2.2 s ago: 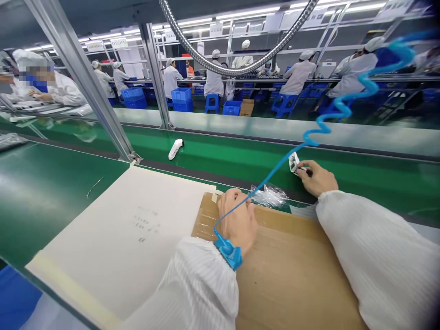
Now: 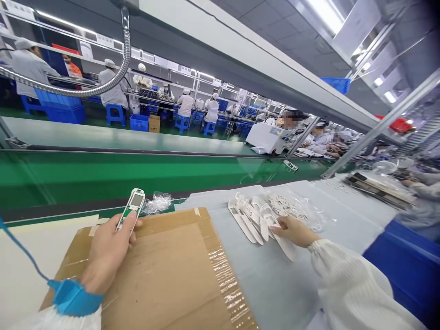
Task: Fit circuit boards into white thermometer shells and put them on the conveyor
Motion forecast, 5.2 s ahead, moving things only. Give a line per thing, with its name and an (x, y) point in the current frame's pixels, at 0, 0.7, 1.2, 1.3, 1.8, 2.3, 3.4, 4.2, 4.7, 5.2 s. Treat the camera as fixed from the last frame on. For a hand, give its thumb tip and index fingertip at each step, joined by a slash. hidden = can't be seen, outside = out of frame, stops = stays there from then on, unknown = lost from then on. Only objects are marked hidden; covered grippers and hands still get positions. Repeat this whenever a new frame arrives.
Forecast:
white thermometer body with circuit board: (131, 210) (134, 210) (160, 213) (161, 212) (173, 218) (147, 229) (85, 175) (47, 178) stops
white thermometer cover shell: (283, 241) (147, 227) (161, 215) (162, 215) (173, 220) (147, 231) (85, 173) (46, 177) stops
white thermometer cover shell: hidden (272, 230) (272, 230) (272, 230) (272, 230) (272, 230) (272, 230) (272, 230) (272, 230) (282, 244)
white thermometer cover shell: hidden hidden hidden hidden hidden hidden hidden (253, 247) (259, 232) (263, 220)
left hand: (138, 209)/(139, 224) (152, 214)/(147, 217) (161, 220)/(163, 208) (160, 218)/(163, 205) (169, 230)/(167, 217) (169, 220)/(168, 210) (93, 186)/(86, 181) (117, 211)/(116, 206) (110, 218)/(111, 213) (113, 219)/(114, 216)
right hand: (269, 225)/(288, 232) (154, 211)/(153, 201) (167, 210)/(168, 197) (167, 209)/(168, 198) (181, 197)/(174, 206) (163, 210)/(156, 210) (229, 212)/(224, 210) (232, 220)/(237, 223) unknown

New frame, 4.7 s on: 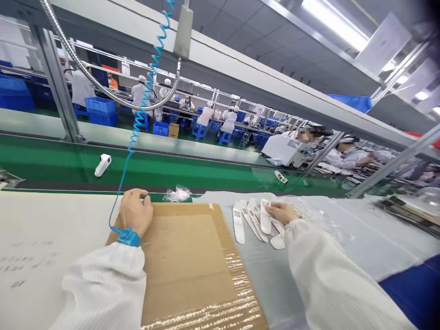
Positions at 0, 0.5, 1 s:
white thermometer cover shell: (279, 240) (290, 246) (277, 222)
white thermometer cover shell: (266, 228) (272, 219) (272, 219)
clear bag of small white parts: (313, 218) (313, 218) (300, 211)

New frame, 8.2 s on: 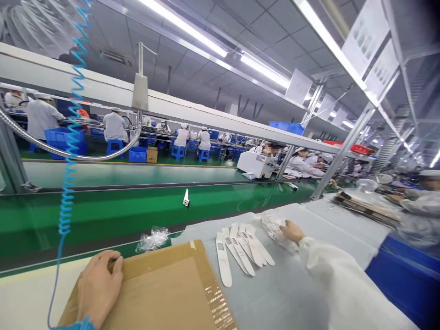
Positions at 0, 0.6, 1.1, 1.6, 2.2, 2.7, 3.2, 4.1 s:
white thermometer body with circuit board: (186, 198) (172, 199) (136, 208) (141, 273) (98, 255) (125, 255) (129, 252) (162, 250)
white thermometer cover shell: (223, 260) (223, 260) (223, 260) (223, 260) (223, 260) (218, 261) (144, 260) (164, 253)
clear bag of small white parts: (278, 230) hidden hidden hidden (266, 234) (266, 234) hidden hidden
left hand: (116, 257)/(118, 257) (116, 261)/(121, 256) (115, 251)/(116, 242) (162, 272)/(165, 276) (118, 247)/(121, 252) (147, 250)/(149, 250) (147, 255)/(141, 254) (165, 266)/(165, 248)
right hand: (276, 221)/(277, 218) (179, 207)/(182, 203) (155, 201)/(155, 201) (171, 244)/(170, 241) (162, 234)/(161, 236) (216, 232)/(217, 233) (155, 243)/(152, 244) (180, 226)/(164, 241)

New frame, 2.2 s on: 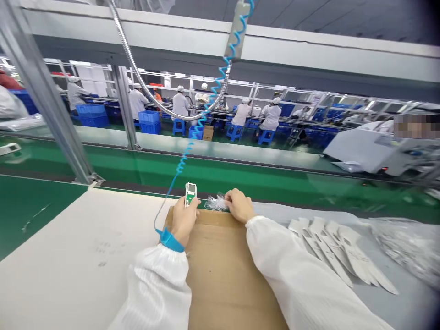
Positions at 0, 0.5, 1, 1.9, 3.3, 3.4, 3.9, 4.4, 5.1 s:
white thermometer body with circuit board: (190, 195) (219, 199) (217, 199) (264, 200) (202, 183) (191, 173) (163, 159) stops
white thermometer cover shell: (302, 242) (299, 246) (226, 211) (252, 208) (201, 183) (190, 173) (163, 159) stops
left hand: (198, 197)/(199, 201) (225, 205)/(223, 207) (220, 211)/(214, 208) (238, 225)/(236, 211) (190, 192)/(188, 184) (182, 183)/(181, 178) (198, 187)/(196, 185) (204, 204)/(206, 199) (197, 209)/(199, 204)
right hand: (228, 200)/(227, 201) (295, 217)/(295, 218) (230, 203)/(224, 204) (255, 195)/(236, 205) (238, 202)/(228, 202) (238, 203)/(229, 203) (235, 207)/(230, 203) (232, 209)/(230, 205) (230, 214)/(229, 205)

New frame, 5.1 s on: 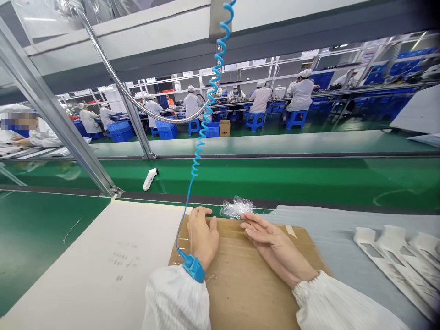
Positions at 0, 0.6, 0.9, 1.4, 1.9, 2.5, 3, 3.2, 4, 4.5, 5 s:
white thermometer cover shell: (388, 267) (388, 267) (388, 267) (388, 267) (388, 267) (388, 267) (388, 267) (388, 267) (363, 267) (365, 268) (367, 269)
right hand: (247, 228)/(246, 215) (247, 227)/(246, 216) (247, 226)/(246, 215) (247, 230)/(246, 216) (247, 229)/(246, 215) (247, 231)/(246, 216) (297, 224)/(291, 213) (418, 255)/(429, 251) (398, 267)/(409, 267) (304, 230)/(304, 225) (260, 240)/(258, 220)

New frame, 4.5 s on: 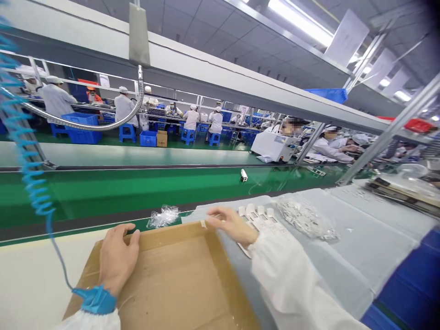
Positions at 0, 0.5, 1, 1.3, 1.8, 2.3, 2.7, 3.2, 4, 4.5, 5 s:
white thermometer body with circuit board: (243, 175) (243, 175) (243, 175) (243, 175) (243, 175) (243, 175) (243, 175) (243, 175) (243, 175) (243, 175) (187, 178)
right hand: (208, 220)/(209, 217) (178, 238)/(179, 222) (177, 238)/(177, 223) (176, 233)/(177, 224) (176, 235)/(177, 223) (176, 236)/(177, 223) (176, 236)/(178, 223) (176, 235)/(177, 224) (175, 235)/(176, 224) (175, 220)/(176, 215) (190, 183)/(185, 183)

